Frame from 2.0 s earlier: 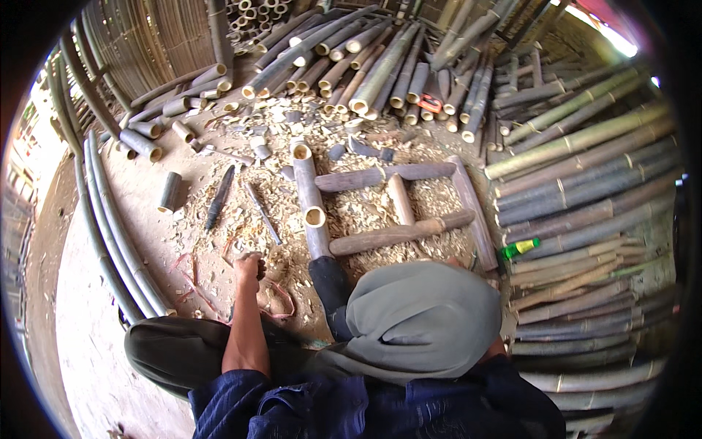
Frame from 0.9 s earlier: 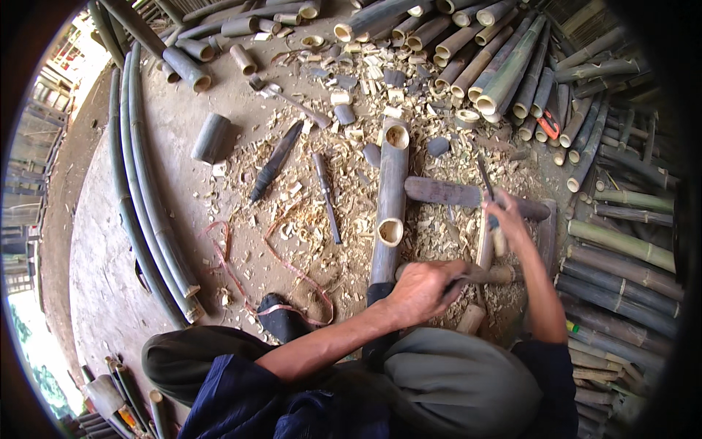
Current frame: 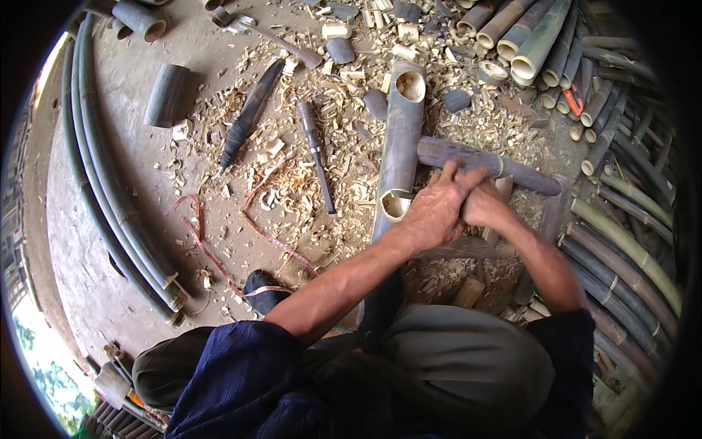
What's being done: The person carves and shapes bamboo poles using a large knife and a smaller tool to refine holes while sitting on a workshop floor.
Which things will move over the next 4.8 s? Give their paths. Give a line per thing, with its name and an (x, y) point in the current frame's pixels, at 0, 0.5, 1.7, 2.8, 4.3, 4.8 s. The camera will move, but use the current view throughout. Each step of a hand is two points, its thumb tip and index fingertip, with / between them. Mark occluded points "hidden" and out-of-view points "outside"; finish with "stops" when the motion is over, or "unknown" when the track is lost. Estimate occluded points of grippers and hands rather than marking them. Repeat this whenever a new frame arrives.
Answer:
large carving knife with black-wrapped handle: (444, 204) (437, 223) (364, 266) (351, 252) (358, 231) (360, 228)
left hand: (451, 216)/(484, 167) (465, 231)/(463, 170) (354, 289)/(340, 272) (352, 284)/(333, 277) (335, 256)/(323, 245) (383, 218)/(378, 217)
right hand: (452, 209)/(449, 191) (453, 224)/(444, 208) (385, 234)/(372, 244) (366, 216)/(358, 225) (377, 210)/(367, 211) (397, 199)/(390, 196)

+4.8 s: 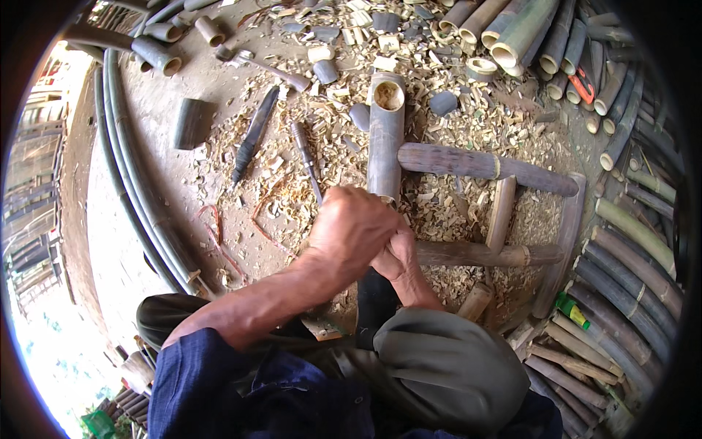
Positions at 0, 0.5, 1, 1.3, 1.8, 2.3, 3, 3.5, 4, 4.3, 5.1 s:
large carving knife with black-wrapped handle: (348, 234) (347, 231) (372, 266) (350, 253) (385, 272) (365, 216) (394, 221) (414, 235) (430, 160) (439, 228) (441, 235)
left hand: (359, 223)/(354, 222) (309, 230)/(305, 223) (351, 292)/(339, 279) (318, 269)/(309, 260) (391, 304)/(370, 293) (332, 215)/(333, 212) (360, 225)/(361, 224) (424, 279)/(457, 254) (413, 196)/(387, 142) (438, 245)/(472, 212) (441, 251)/(455, 188)
right hand: (386, 206)/(377, 204) (369, 227)/(356, 227) (386, 236)/(376, 246) (371, 238)/(356, 242) (386, 245)/(385, 256) (379, 207)/(369, 203) (388, 206)/(372, 205) (413, 244)/(411, 242) (414, 169)/(414, 170) (434, 216)/(439, 211) (428, 238)/(429, 221)

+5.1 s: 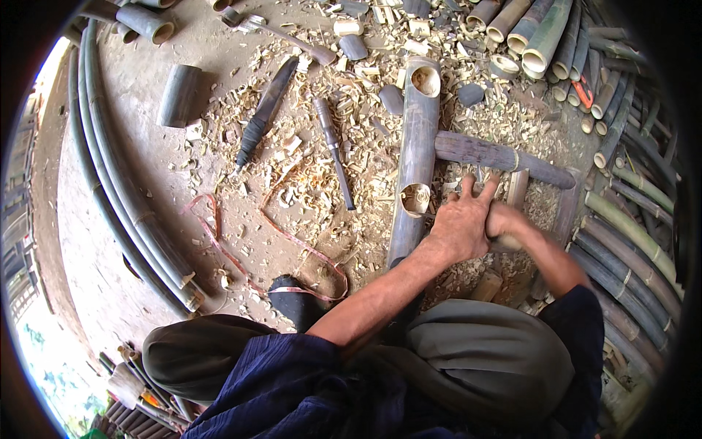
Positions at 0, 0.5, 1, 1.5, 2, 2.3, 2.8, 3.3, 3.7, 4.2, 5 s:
large carving knife with black-wrapped handle: (472, 225) (450, 243) (454, 246) (408, 270) (394, 248) (416, 258) (381, 243) (423, 211) (413, 260) (377, 226) (464, 217)
left hand: (474, 241)/(488, 180) (450, 260)/(473, 223) (457, 258)/(480, 224) (393, 307)/(385, 261) (366, 275)/(355, 255) (418, 291)/(390, 277) (379, 274)/(355, 267) (408, 238)/(404, 226) (381, 282)/(379, 262) (343, 250)/(335, 231) (482, 217)/(486, 157)
right hand: (459, 228)/(454, 211) (436, 241)/(432, 220) (425, 230)/(428, 214) (433, 240)/(415, 246) (414, 227)/(396, 233) (420, 221)/(412, 235) (389, 215)/(385, 220) (425, 208)/(403, 202) (432, 240)/(413, 247) (396, 210)/(381, 222) (473, 205)/(469, 190)

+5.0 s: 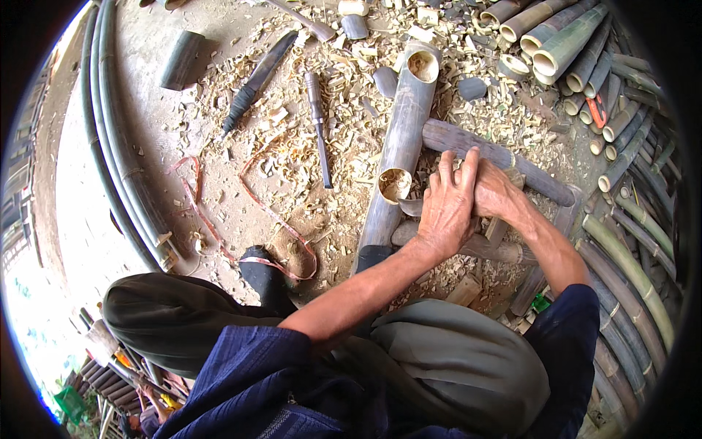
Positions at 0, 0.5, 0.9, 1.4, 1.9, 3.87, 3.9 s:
large carving knife with black-wrapped handle: (444, 209) (432, 198) (445, 217) (441, 229) (431, 242) (439, 175) (439, 172)
left hand: (464, 212)/(474, 147) (456, 214)/(468, 154) (449, 235)/(475, 180) (446, 242)/(470, 191) (436, 252)/(454, 218) (445, 198)/(471, 132) (444, 196)/(460, 124)
right hand: (457, 198)/(454, 182) (447, 202)/(447, 186) (440, 224)/(440, 202) (433, 236)/(430, 213) (409, 233)/(411, 212) (437, 169)/(446, 167) (433, 163)/(442, 163)

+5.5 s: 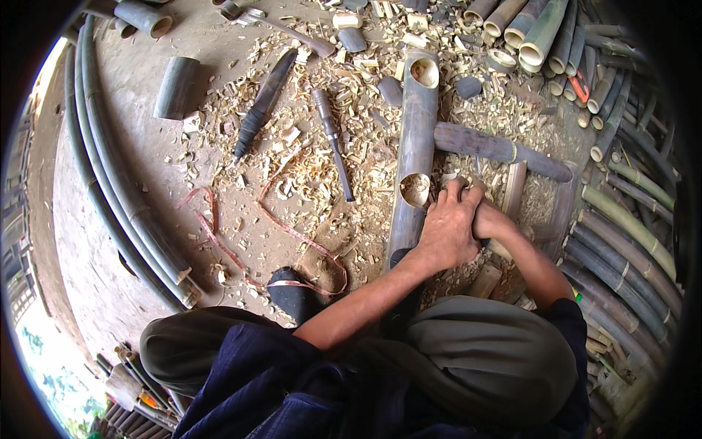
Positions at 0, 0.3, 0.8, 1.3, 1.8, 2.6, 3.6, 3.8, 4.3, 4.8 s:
large carving knife with black-wrapped handle: (461, 223) (427, 245) (383, 228) (383, 238) (388, 251) (397, 188) (469, 160) (462, 160) (458, 235) (497, 140)
left hand: (467, 239)/(477, 189) (442, 245)/(465, 201) (345, 240)/(346, 224) (371, 266)/(349, 263) (386, 281)/(369, 265) (367, 186)/(370, 177) (466, 177)/(460, 126) (469, 184)/(458, 125) (464, 248)/(490, 188) (132, 264)/(131, 262)
right hand: (439, 215)/(440, 198) (420, 213)/(419, 199) (397, 215)/(377, 218) (398, 209)/(389, 225) (398, 219)/(390, 230) (409, 178)/(396, 184) (441, 156)/(440, 152) (445, 164)/(446, 162) (445, 236)/(442, 208) (492, 150)/(491, 142)

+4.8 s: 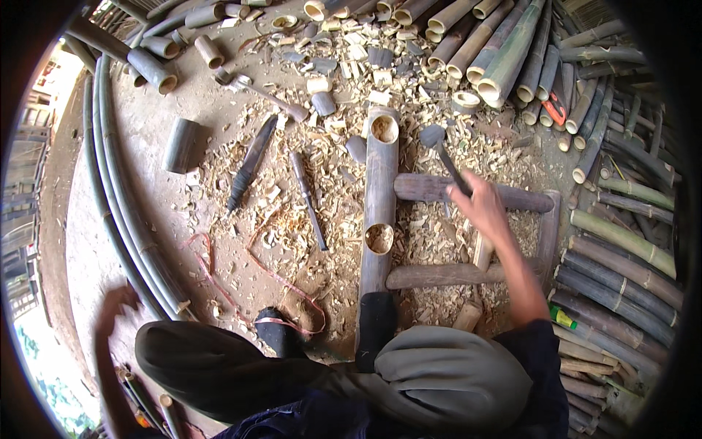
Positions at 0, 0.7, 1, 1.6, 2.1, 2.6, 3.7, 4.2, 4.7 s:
large carving knife with black-wrapped handle: (461, 184) (468, 146) stops
long metal chisel: (309, 201) (309, 201) (308, 198) (403, 276) (465, 239) (429, 272) (447, 227) (434, 233) (414, 262)
thick wooden club mallet: (467, 319) (467, 319) (467, 319) (467, 319) (455, 327) (498, 314) (490, 268) (480, 225) (452, 232)
left hand: (141, 289)/(141, 288) (240, 414)/(243, 414) (166, 394)/(169, 394) (395, 244)/(398, 235) (456, 228)/(458, 223) (437, 273)/(431, 265) (478, 222)/(458, 221) (460, 236)/(448, 228) (425, 257)/(427, 246)
right hand: (454, 195)/(456, 188) (374, 183)/(381, 185) (316, 225)/(317, 224) (380, 305)/(383, 289) (428, 360)/(452, 346) (464, 357)/(496, 335) (458, 324)/(497, 295) (469, 291)/(509, 247) (456, 313)/(496, 252)

